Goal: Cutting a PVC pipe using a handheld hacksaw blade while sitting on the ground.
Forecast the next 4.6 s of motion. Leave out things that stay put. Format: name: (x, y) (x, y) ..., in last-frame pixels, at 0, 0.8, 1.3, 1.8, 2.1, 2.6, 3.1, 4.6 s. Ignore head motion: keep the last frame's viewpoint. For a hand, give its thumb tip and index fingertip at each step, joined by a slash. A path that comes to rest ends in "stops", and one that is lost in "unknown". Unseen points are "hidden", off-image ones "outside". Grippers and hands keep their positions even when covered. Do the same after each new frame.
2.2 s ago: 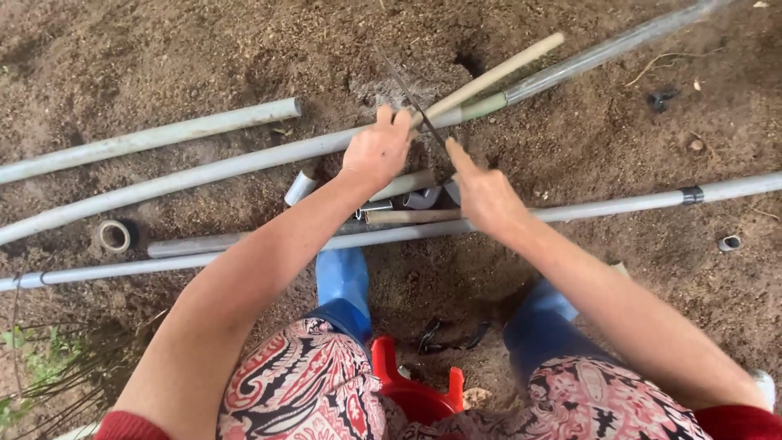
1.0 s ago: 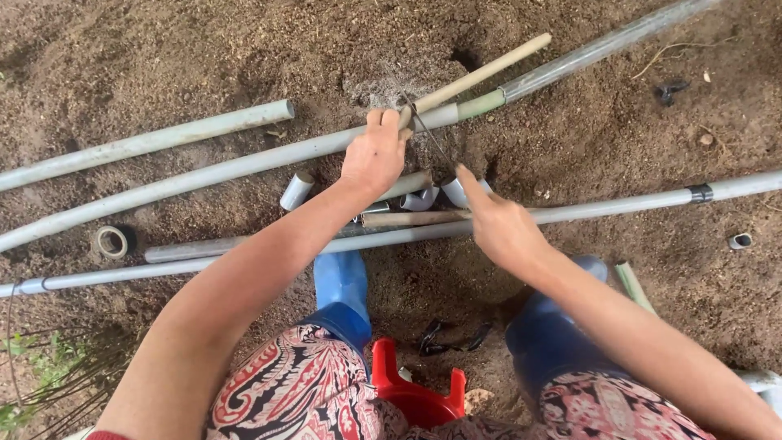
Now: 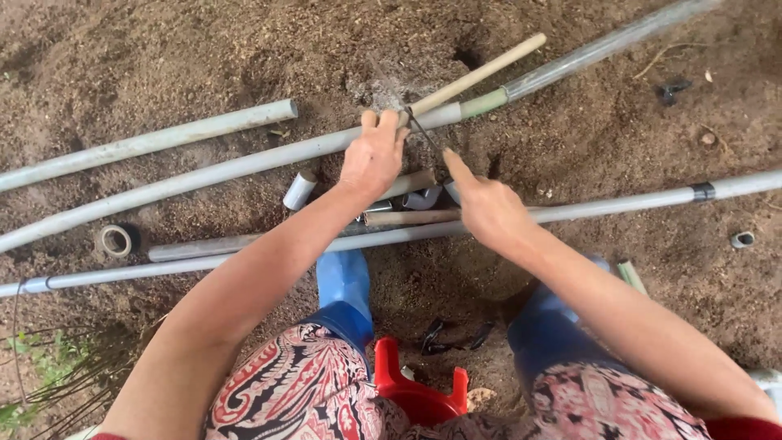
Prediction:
left hand: (405, 126)/(394, 129) (402, 127)/(391, 127) (412, 135)/(399, 132) (412, 131)/(400, 130) (408, 128)/(399, 128) (406, 125)/(396, 126) (410, 128)/(398, 124) (398, 122)/(387, 113)
right hand: (462, 188)/(446, 154) (491, 214)/(477, 176) (485, 208)/(466, 170) (483, 208)/(467, 171) (459, 180)/(446, 144) (458, 178)/(444, 145) (455, 179)/(444, 143) (483, 206)/(467, 167)

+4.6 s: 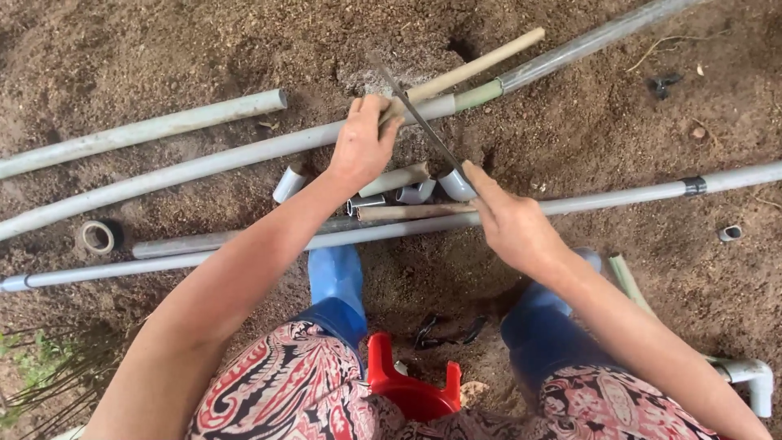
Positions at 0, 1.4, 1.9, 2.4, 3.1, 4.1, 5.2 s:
hacksaw blade: (419, 117) (531, 120) (529, 118) (532, 115) (529, 107) (532, 104) (526, 99)
long beige PVC pipe piece: (470, 68) (618, 204) (537, 232) (539, 230) (517, 207) (605, 240) (509, 247)
left hand: (398, 118)/(387, 109) (501, 172)/(498, 159) (505, 212)/(485, 237) (512, 175)/(513, 221) (498, 179)/(489, 199) (476, 191)/(469, 179) (495, 171)/(490, 138)
right hand: (483, 204)/(468, 165) (550, 174)/(541, 161) (517, 262)/(508, 241) (509, 236)/(508, 247) (501, 218)/(515, 216) (494, 208)/(514, 191) (522, 173)/(514, 189)

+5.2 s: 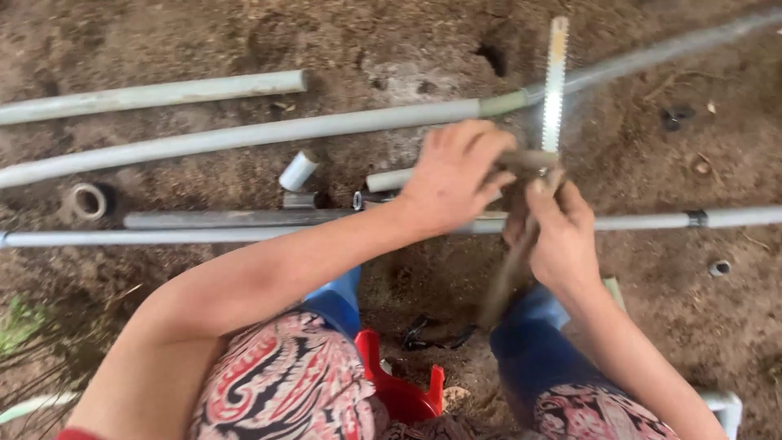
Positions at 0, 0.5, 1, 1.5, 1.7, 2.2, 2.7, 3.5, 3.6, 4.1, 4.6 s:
hacksaw blade: (555, 104) (555, 122) (548, 128) (541, 101) (506, 149) (506, 133) (497, 127) (494, 131) (497, 136) (490, 125) (482, 107)
long beige PVC pipe piece: (518, 254) (466, 194) (408, 140) (403, 135) (404, 134) (397, 116) (397, 131) (392, 126) stops
short beige PVC pipe piece: (523, 159) (544, 133) (528, 71) stops
left hand: (512, 175)/(512, 140) (498, 152)/(499, 135) (437, 134)/(442, 116) (440, 124)/(438, 106) (441, 124)/(438, 108) (434, 115)/(436, 99) (445, 125)/(449, 105) (443, 113)/(448, 93) (442, 115)/(449, 93) (445, 114)/(454, 92) (446, 111)/(450, 100)
right hand: (540, 180)/(529, 195) (548, 189)/(555, 182) (536, 202)/(555, 182) (547, 199)/(547, 190) (536, 214)/(539, 197) (541, 211)/(534, 181) (534, 211)/(529, 178) (517, 203)/(513, 167) (522, 211)/(521, 173) (518, 212)/(518, 174) (517, 199)/(513, 165)

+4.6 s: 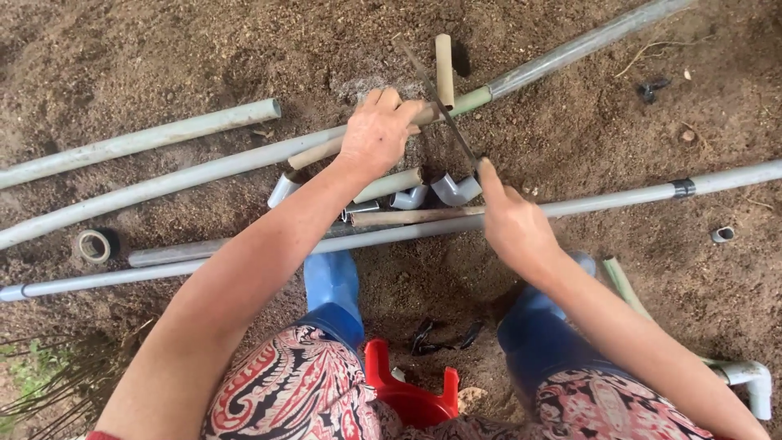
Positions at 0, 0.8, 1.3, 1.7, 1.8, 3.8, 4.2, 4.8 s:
hacksaw blade: (444, 110) (435, 99) (439, 98) (434, 93) (468, 119) (599, 150) stops
long beige PVC pipe piece: (362, 137) (358, 135) (358, 130) (363, 134) (364, 133) (385, 125) stops
short beige PVC pipe piece: (445, 71) (445, 71) (445, 71) (445, 71) (445, 71) (445, 71) (445, 71) (442, 38)
right hand: (492, 194)/(483, 162) (484, 184)/(477, 142) (490, 186)/(479, 147) (482, 174)/(474, 142) (511, 191)/(502, 161) outside outside (524, 162)/(523, 154)

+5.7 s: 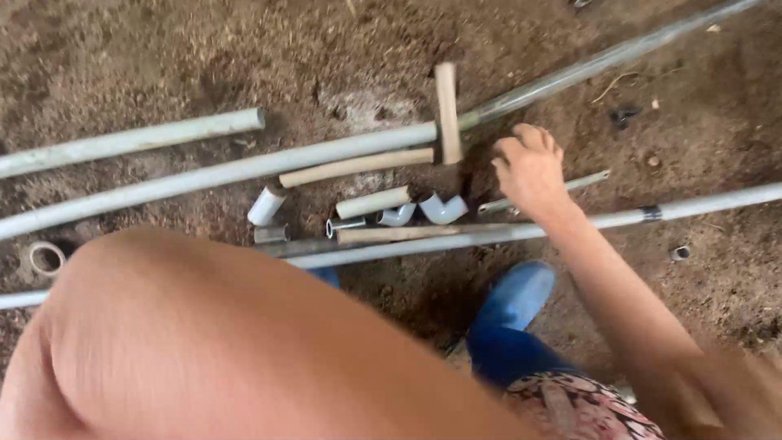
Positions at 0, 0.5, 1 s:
left hand: (506, 118)/(515, 97) (515, 252)/(512, 248) (357, 178)/(340, 155)
right hand: (500, 165)/(500, 149) (535, 114)/(524, 83) (564, 113)/(578, 111)

